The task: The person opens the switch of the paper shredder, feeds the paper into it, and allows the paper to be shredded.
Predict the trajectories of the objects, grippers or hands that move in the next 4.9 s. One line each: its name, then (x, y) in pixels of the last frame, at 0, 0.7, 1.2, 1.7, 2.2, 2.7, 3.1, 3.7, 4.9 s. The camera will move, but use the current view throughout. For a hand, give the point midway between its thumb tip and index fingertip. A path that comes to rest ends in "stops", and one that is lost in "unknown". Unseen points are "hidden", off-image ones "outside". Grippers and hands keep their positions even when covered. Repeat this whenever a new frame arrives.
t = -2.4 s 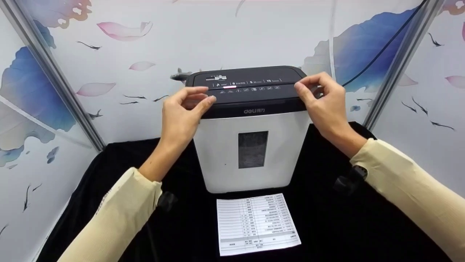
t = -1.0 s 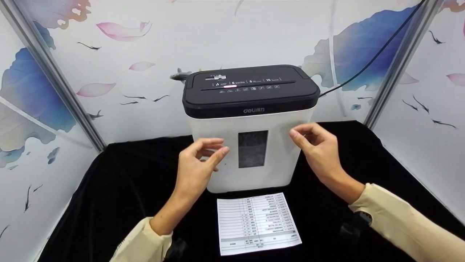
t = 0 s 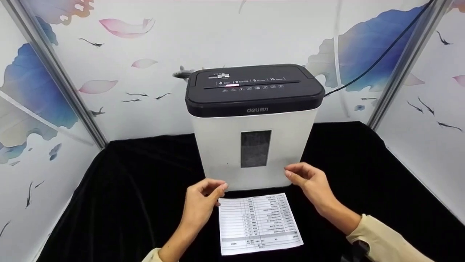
printed paper sheet: (259, 223) (259, 223) (258, 224) (258, 223) (259, 222) (257, 221) (257, 218) (256, 211) (257, 201)
left hand: (231, 185) (224, 204) (225, 214) (226, 217) (226, 219) (225, 216) (225, 216) (225, 211) (225, 204)
right hand: (288, 172) (287, 198) (287, 207) (289, 209) (291, 211) (291, 210) (292, 208) (293, 202) (294, 198)

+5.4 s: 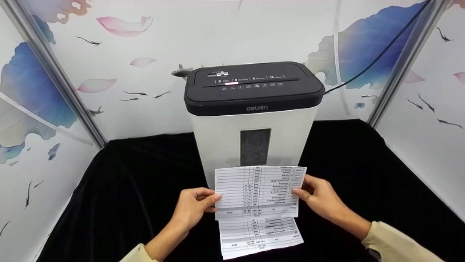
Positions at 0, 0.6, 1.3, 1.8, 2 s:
printed paper sheet: (259, 192) (258, 181) (253, 162) (258, 146) (261, 134)
left hand: (224, 195) (221, 184) (213, 164) (215, 151) (215, 140)
right hand: (294, 187) (295, 176) (294, 159) (301, 143) (304, 132)

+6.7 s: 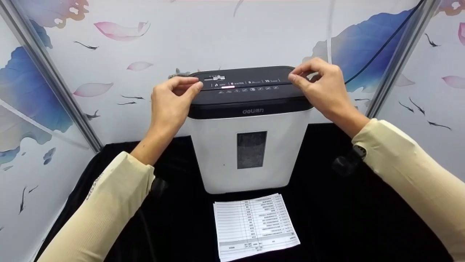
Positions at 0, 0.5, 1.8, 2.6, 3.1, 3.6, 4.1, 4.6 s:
left hand: (205, 84) (209, 99) (223, 147) (222, 178) (223, 196) (220, 209) (219, 217) (220, 220)
right hand: (293, 79) (294, 91) (284, 139) (284, 165) (282, 184) (283, 198) (286, 206) (288, 209)

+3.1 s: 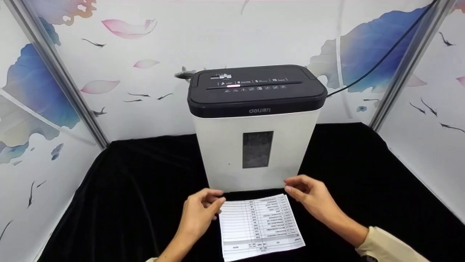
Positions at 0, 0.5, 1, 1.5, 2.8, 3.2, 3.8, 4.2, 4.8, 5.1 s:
printed paper sheet: (260, 226) (260, 226) (259, 225) (259, 225) (257, 220) (257, 216) (257, 211) (257, 208) (260, 202) (260, 196)
left hand: (228, 196) (225, 209) (223, 217) (224, 220) (225, 219) (225, 215) (227, 216) (226, 213) (227, 207) (226, 201)
right hand: (287, 185) (289, 199) (291, 207) (293, 211) (292, 210) (294, 207) (292, 207) (293, 208) (295, 203) (297, 196)

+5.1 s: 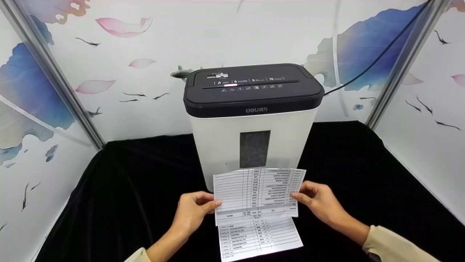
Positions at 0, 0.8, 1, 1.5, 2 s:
printed paper sheet: (257, 195) (257, 173) (254, 167) (254, 143) (252, 115)
left hand: (224, 201) (221, 181) (218, 175) (213, 150) (209, 124)
right hand: (294, 195) (295, 171) (294, 165) (295, 145) (297, 117)

